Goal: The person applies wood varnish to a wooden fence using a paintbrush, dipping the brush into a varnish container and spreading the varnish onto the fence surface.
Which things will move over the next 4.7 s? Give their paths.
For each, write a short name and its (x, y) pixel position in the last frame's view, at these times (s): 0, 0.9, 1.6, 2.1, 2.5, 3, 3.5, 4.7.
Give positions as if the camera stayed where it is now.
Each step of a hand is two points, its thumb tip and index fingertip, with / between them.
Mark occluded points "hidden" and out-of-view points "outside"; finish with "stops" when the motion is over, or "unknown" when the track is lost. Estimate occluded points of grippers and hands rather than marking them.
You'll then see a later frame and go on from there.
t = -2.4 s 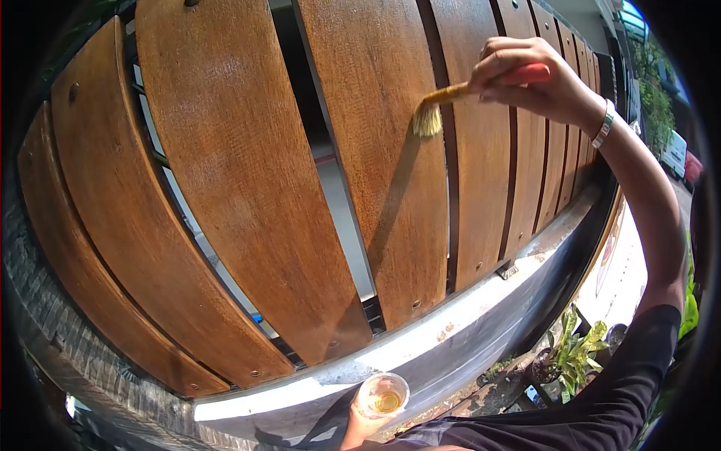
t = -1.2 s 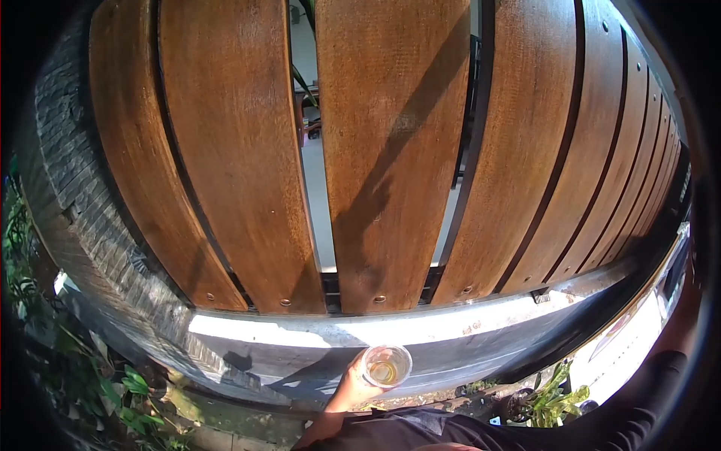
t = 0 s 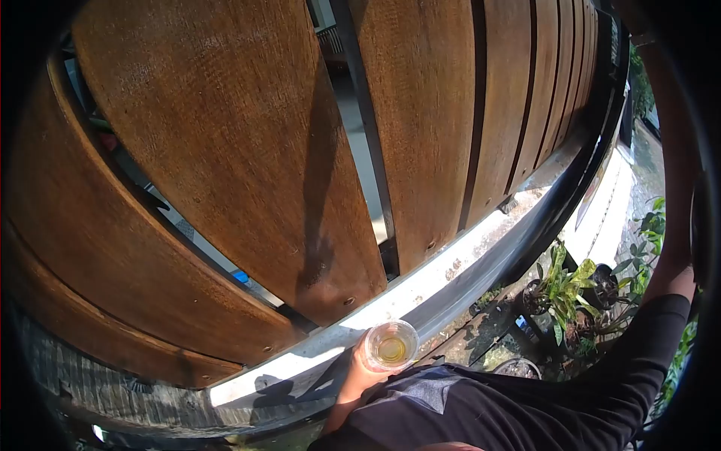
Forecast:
paintbrush with red-tipped handle: hidden hidden (485, 286) (530, 20) (487, 192) (473, 297) (455, 303) (484, 273)
clear plastic varnish cup: (391, 346) (387, 353) (400, 350) (408, 348) (415, 351) (418, 330) (440, 317) (442, 291)
left hand: (406, 364)/(387, 327) (401, 368)/(388, 336) (411, 370)/(403, 329) (420, 372)/(415, 329) (425, 369)/(422, 333) (428, 341)/(406, 310) (443, 324)/(424, 300) (467, 299)/(433, 276)

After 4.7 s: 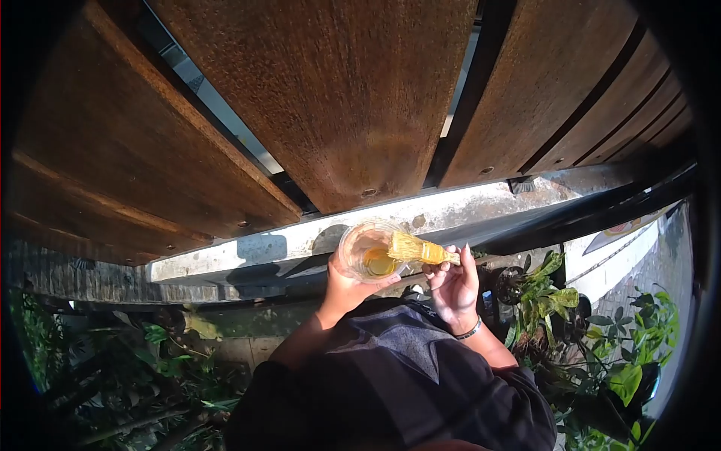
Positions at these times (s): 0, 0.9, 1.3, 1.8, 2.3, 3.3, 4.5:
paintbrush with red-tipped handle: (442, 255) (622, 147) (499, 233) (641, 142) (531, 217) (635, 160) (504, 220)
clear plastic varnish cup: (374, 253) (408, 265) (408, 271) (412, 276) (415, 281) (426, 279) (420, 278)
left hand: (399, 277)/(372, 228) (433, 286)/(400, 242) (433, 289)/(407, 251) (435, 296)/(409, 257) (438, 301)/(412, 262) (445, 299)/(427, 259) (438, 303)/(411, 257)
right hand: (469, 245)/(449, 245) (613, 184)/(626, 153) (501, 252)/(507, 239) (632, 168)/(644, 145) (532, 234)/(537, 223) (629, 172)/(640, 159) (509, 246)/(510, 228)

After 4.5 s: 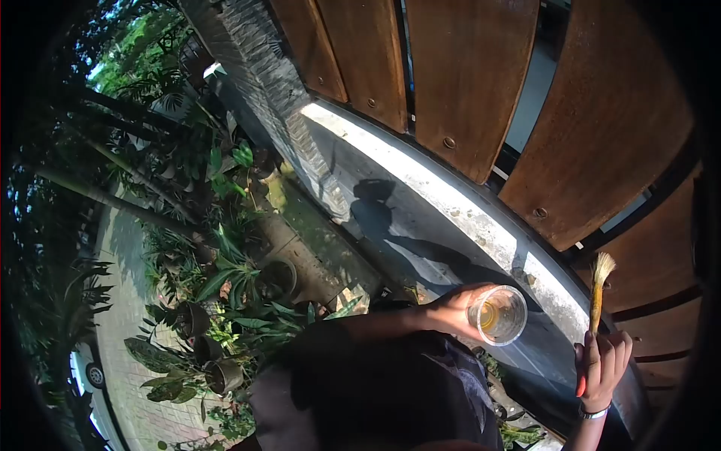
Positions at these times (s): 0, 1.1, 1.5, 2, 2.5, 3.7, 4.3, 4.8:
paintbrush with red-tipped handle: (594, 321) (574, 320) hidden (581, 327) hidden hidden hidden hidden
clear plastic varnish cup: (496, 315) (479, 306) (482, 298) (486, 299) (490, 299) (488, 272) (508, 291) (515, 294)
left hand: (485, 344)/(506, 294) (469, 331)/(484, 287) (481, 324)/(491, 283) (484, 328)/(498, 285) (487, 329)/(503, 284) (480, 304)/(509, 257) (501, 319)/(528, 271) (507, 324)/(533, 278)
right hand: (579, 345)/(593, 331) (564, 339)/(574, 328) unknown

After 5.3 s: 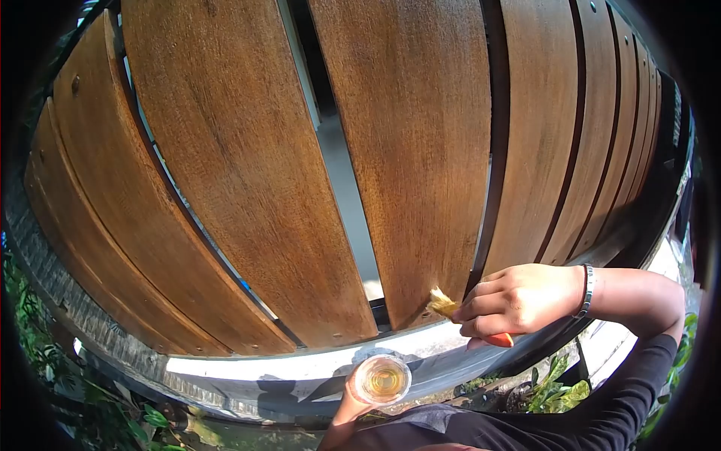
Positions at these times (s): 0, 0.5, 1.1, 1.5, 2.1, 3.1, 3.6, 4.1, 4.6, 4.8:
paintbrush with red-tipped handle: (469, 318) (482, 296) (499, 268) (592, 93) (556, 94) (487, 327) (455, 375) (417, 379) (438, 365) (455, 348)
clear plastic varnish cup: (382, 381) (381, 382) (391, 385) (389, 387) hidden (400, 391) (391, 381) (387, 385) (399, 375) (403, 363)
right hand: (486, 339)/(471, 325) (568, 31)/(565, 5) (515, 286)/(508, 271) (561, 99)/(567, 81) (562, 130)/(565, 107) (588, 140)/(595, 126) (467, 392)/(466, 375) (419, 380)/(421, 375) (458, 356)/(451, 358) (475, 337)/(466, 343)

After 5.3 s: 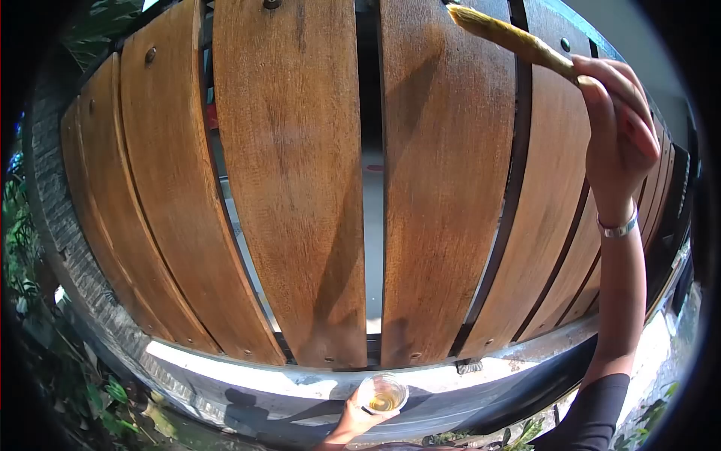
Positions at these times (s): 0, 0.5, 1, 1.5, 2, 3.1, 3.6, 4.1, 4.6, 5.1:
paintbrush with red-tipped handle: (566, 70) (507, 186) (504, 201) (501, 215) (519, 8) (527, 231) (543, 203) (560, 172) (541, 121) (505, 56)
clear plastic varnish cup: (383, 396) (361, 388) (368, 397) (369, 401) hidden hidden hidden (386, 409) (382, 412) (379, 410)
left hand: (396, 412)/(381, 381) (380, 403)/(366, 374) (381, 412)/(368, 382) (382, 416)/(370, 382) unknown
right hand: (584, 86)/(578, 65) (511, 228)/(506, 177) outside (511, 239)/(511, 212) (525, 36)/(519, 12) (528, 257)/(531, 233) outside (563, 145)/(566, 145) outside (517, 88)/(516, 67)

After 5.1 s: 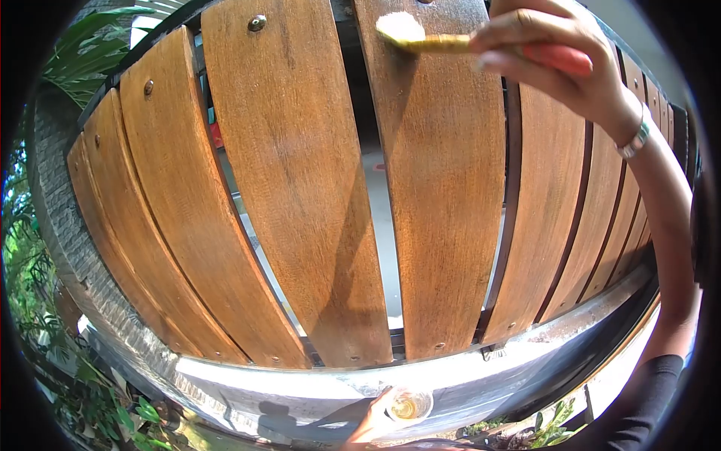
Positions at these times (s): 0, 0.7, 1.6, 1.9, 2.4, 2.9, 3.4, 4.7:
paintbrush with red-tipped handle: (479, 44) (524, 33) (569, 276) (476, 377) (516, 329) (531, 379) outside (482, 408)
clear plastic varnish cup: (409, 404) (400, 408) (403, 417) (405, 418) (431, 420) (445, 414) (490, 397) (472, 404)
left hand: (418, 421)/(408, 389) (402, 426)/(396, 394) (405, 432)/(413, 400) (406, 435)/(414, 406) (431, 435)/(440, 409) (446, 430)/(453, 402) (491, 415)/(501, 384) (465, 415)/(478, 385)
right hand: (495, 72)/(491, 52) (460, 36)/(465, 25) (508, 249)/(509, 239) (480, 394)/(476, 386) (503, 347)/(513, 337) (525, 400)/(535, 387) outside (489, 424)/(487, 411)

